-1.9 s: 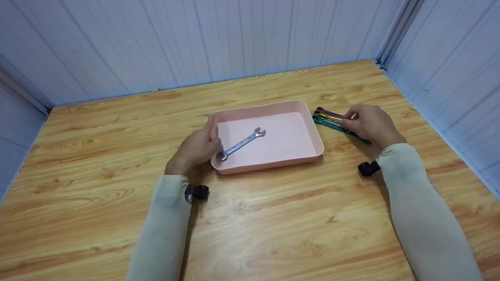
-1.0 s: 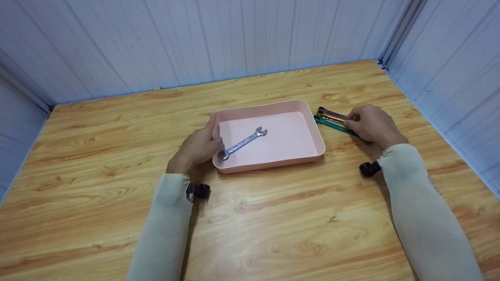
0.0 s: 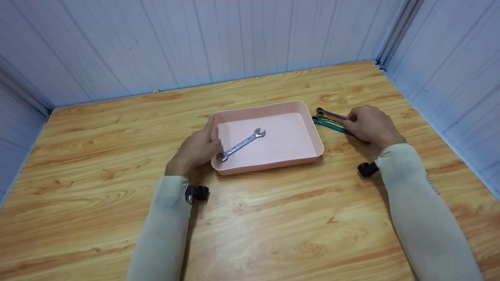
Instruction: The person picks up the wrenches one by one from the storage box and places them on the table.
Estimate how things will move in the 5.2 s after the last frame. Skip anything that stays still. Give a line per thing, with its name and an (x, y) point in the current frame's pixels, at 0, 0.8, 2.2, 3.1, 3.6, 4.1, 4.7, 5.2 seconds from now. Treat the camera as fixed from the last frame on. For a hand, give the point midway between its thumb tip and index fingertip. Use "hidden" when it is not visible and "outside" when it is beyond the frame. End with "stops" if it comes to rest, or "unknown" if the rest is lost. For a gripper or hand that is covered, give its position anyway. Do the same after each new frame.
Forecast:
right hand: (343, 121) (340, 115) (319, 116) (309, 119) (299, 125) (295, 130) (278, 149) (258, 154)

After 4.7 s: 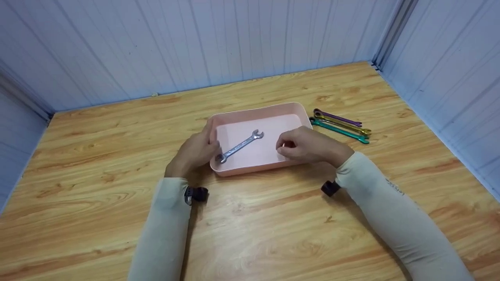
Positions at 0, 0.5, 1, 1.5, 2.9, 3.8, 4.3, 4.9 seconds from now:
silver open-end wrench: (241, 146) (241, 146) (241, 146) (240, 145) (251, 151) (254, 153) stops
right hand: (276, 150) (255, 155) (243, 150) (238, 144) (256, 150) (259, 155) stops

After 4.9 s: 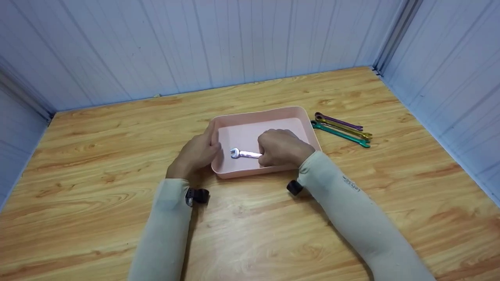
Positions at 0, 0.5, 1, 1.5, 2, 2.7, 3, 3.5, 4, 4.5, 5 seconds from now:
right hand: (263, 159) (263, 159) (262, 159) (259, 156) (259, 155) (258, 156) (258, 157) (257, 155) (256, 151) (256, 148) (254, 146)

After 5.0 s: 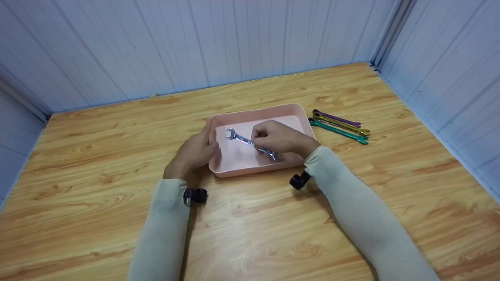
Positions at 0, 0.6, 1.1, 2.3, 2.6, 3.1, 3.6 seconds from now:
silver open-end wrench: (252, 144) (256, 140) (263, 139) (290, 132) (301, 125) (314, 122) (323, 118)
right hand: (252, 145) (254, 139) (261, 138) (285, 128) (295, 124) (310, 120) (314, 117)

